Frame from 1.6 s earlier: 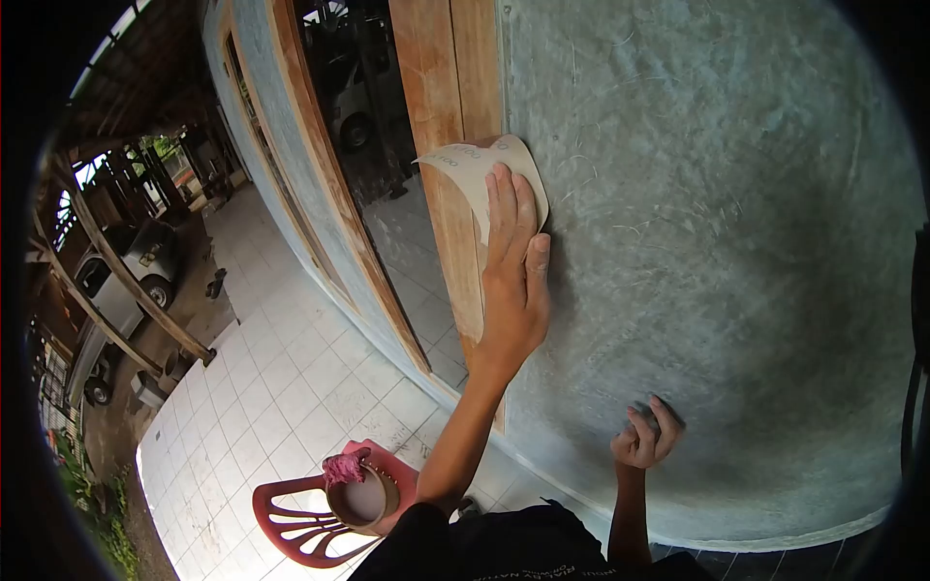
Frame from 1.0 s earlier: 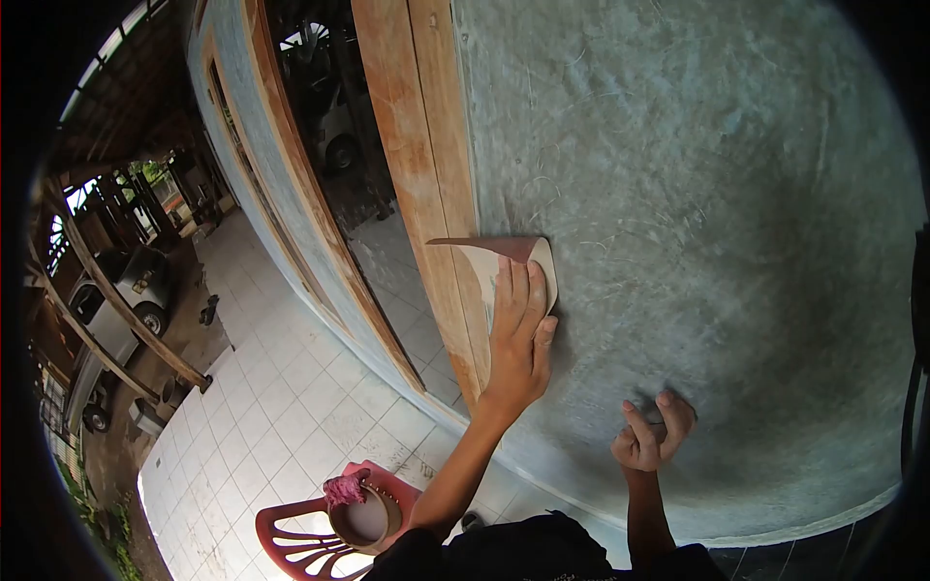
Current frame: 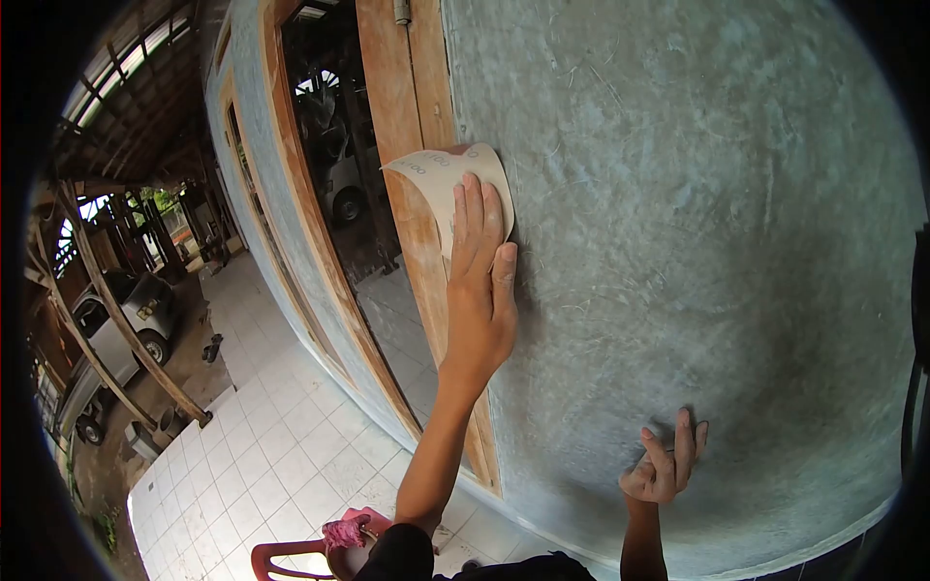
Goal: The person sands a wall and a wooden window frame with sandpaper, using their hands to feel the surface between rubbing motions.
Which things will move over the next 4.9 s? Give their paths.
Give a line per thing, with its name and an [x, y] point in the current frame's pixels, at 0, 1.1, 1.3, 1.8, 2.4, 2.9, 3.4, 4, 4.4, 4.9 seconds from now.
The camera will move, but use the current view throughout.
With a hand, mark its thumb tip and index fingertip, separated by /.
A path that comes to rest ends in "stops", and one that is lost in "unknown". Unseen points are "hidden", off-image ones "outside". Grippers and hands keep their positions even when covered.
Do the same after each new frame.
beige and brown sandpaper sheet: [459, 189] [444, 76] [468, 95] outside outside outside outside [530, 308] [534, 373] [536, 372]
left hand: [510, 243]/[492, 187] [507, 128]/[489, 72] [525, 156]/[508, 99] [496, 37]/outside [529, 43]/outside outside outside [563, 355]/[554, 303] [567, 409]/[554, 366] [571, 411]/[558, 364]
right hand: [652, 466]/[645, 429] [650, 463]/[639, 432] [649, 465]/[637, 433] [648, 463]/[637, 435] [650, 461]/[639, 438] [650, 466]/[638, 441] [641, 457]/[631, 427] [647, 420]/[646, 390] [653, 432]/[649, 396] [655, 439]/[647, 408]

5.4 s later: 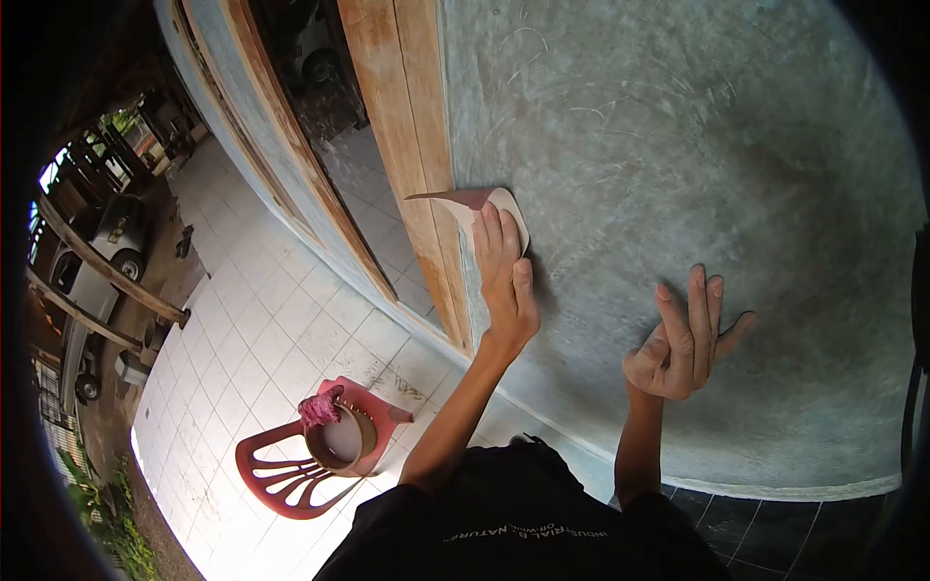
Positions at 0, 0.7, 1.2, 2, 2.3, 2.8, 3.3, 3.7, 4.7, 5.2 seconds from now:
beige and brown sandpaper sheet: [482, 218] [474, 188] [490, 213] [512, 249] [501, 264] [482, 304] [472, 319] [485, 333] [495, 356] [497, 359]
left hand: [526, 263]/[516, 217] [519, 235]/[502, 183] unknown
right hand: [667, 328]/[658, 283] [665, 334]/[651, 289] [664, 332]/[649, 289] [661, 339]/[647, 296] [660, 340]/[644, 299] [663, 344]/[649, 304] [658, 359]/[641, 317] [621, 373]/[601, 353] [593, 391]/[577, 379] [589, 392]/[575, 383]

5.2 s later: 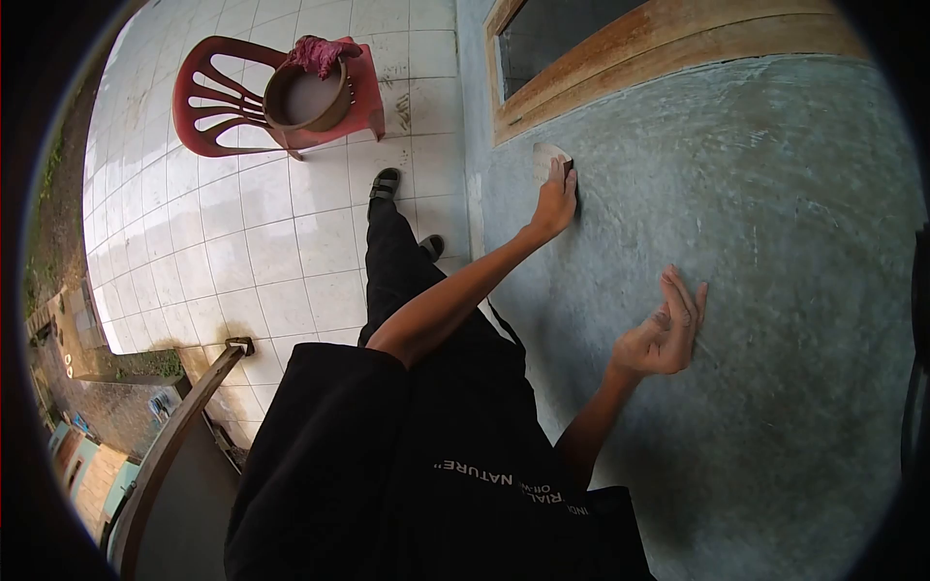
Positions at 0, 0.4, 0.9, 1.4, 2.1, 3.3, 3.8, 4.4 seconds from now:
beige and brown sandpaper sheet: [552, 163] [546, 160] [523, 141] [505, 139] [504, 146] [493, 148] [492, 146] [501, 151]
left hand: [573, 170]/[556, 156] [567, 166]/[552, 155] [535, 141]/[531, 145] [513, 136]/[514, 148] [514, 145]/[510, 150] [505, 147]/[499, 151] [504, 146]/[499, 151] [506, 154]/[507, 161]
right hand: [674, 309]/[665, 280] [625, 263]/[614, 245] [582, 207]/[570, 195] [546, 196]/[538, 187] [536, 190]/[531, 188] [526, 174]/[521, 170] [508, 166]/[513, 140] unknown

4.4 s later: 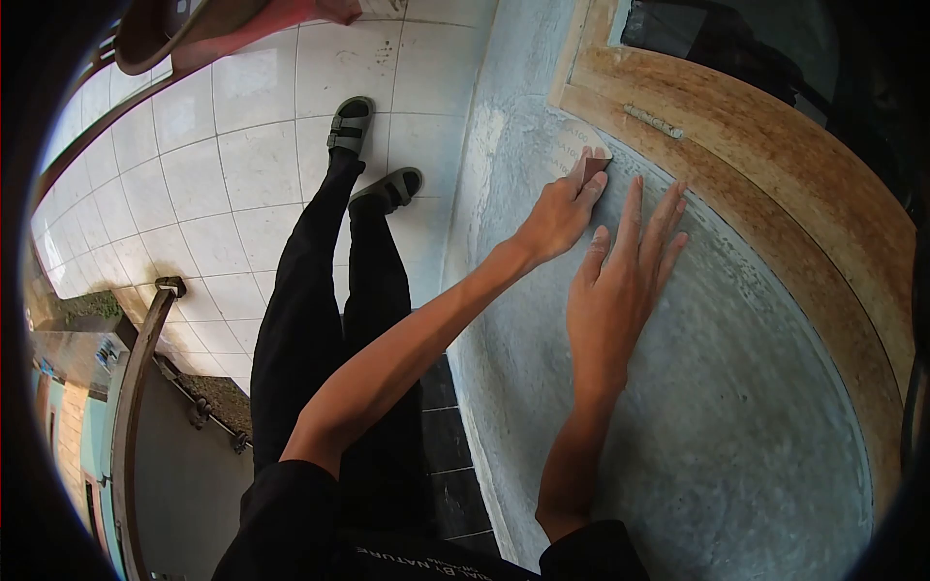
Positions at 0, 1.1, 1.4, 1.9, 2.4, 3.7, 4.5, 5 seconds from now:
beige and brown sandpaper sheet: [584, 154] [561, 123] [566, 139] [551, 127] [545, 123] [576, 136] [567, 120] [583, 154]
left hand: [598, 179]/[586, 172] [587, 141]/[567, 130] [589, 163]/[572, 142] [573, 141]/[557, 130] [564, 132]/[549, 126] [603, 164]/[587, 146] [590, 150]/[578, 122] [608, 192]/[606, 156]

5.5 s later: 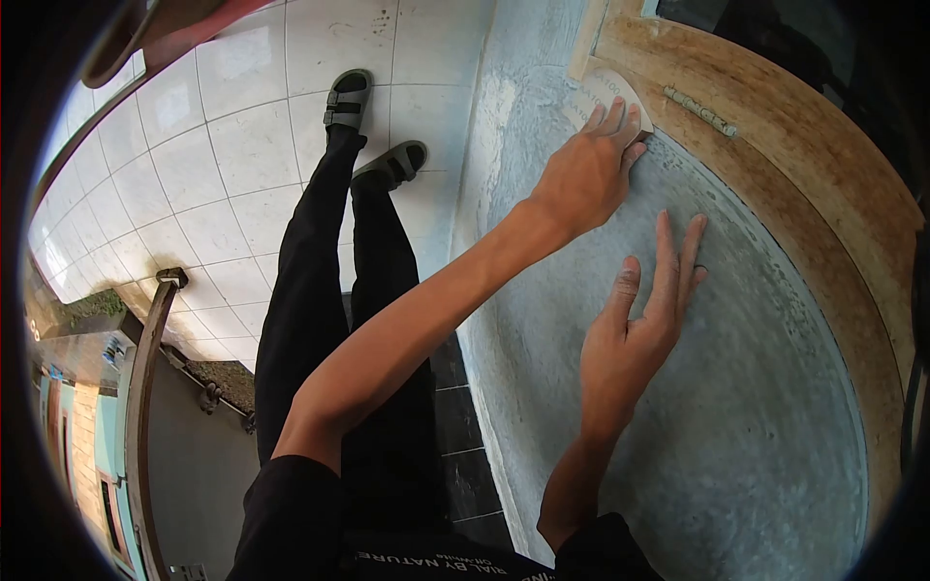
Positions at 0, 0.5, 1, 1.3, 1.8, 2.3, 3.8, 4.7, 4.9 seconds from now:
beige and brown sandpaper sheet: [609, 107] [615, 150] [612, 121] [605, 158] [609, 134] [597, 105] [580, 116] [552, 71] [555, 74]
left hand: [638, 149]/[632, 114] [639, 198]/[638, 161] [636, 172]/[632, 131] [630, 209]/[625, 166] [637, 181]/[626, 142] [624, 148]/[612, 110] [603, 145]/[591, 118] [571, 82]/[561, 99] [567, 88]/[556, 94]
right hand: [644, 260]/[667, 216] [653, 263]/[674, 215] [663, 247]/[675, 190] [661, 244]/[675, 191] [657, 241]/[667, 190] [655, 239]/[667, 189] [632, 204]/[648, 163] [628, 159]/[648, 126] [627, 153]/[643, 122]

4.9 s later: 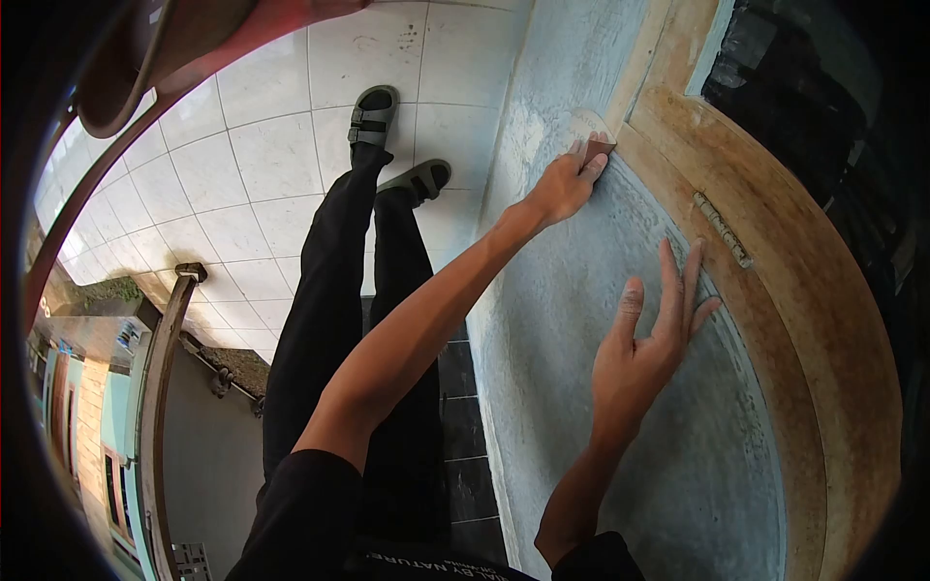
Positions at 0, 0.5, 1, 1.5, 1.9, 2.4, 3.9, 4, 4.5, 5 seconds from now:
beige and brown sandpaper sheet: [587, 135] [580, 118] [584, 119] [589, 120] [586, 85] [589, 89] [628, 193] [638, 218] [648, 255] [672, 290]
left hand: [598, 156]/[586, 153] [594, 135]/[586, 140] [600, 136]/[591, 137] [603, 140]/[592, 142] [605, 91]/[592, 100] [610, 104]/[593, 89] [647, 236]/[641, 191] [652, 268]/[652, 218] [656, 308]/[654, 254] [682, 338]/[674, 282]
right hand: [642, 280]/[665, 242] [642, 268]/[658, 235] [652, 263]/[658, 235] [646, 257]/[654, 230] [648, 266]/[656, 234] [647, 281]/[656, 249] [661, 397]/[671, 370] [663, 406]/[672, 380] [667, 458]/[676, 439] [654, 515]/[662, 505]

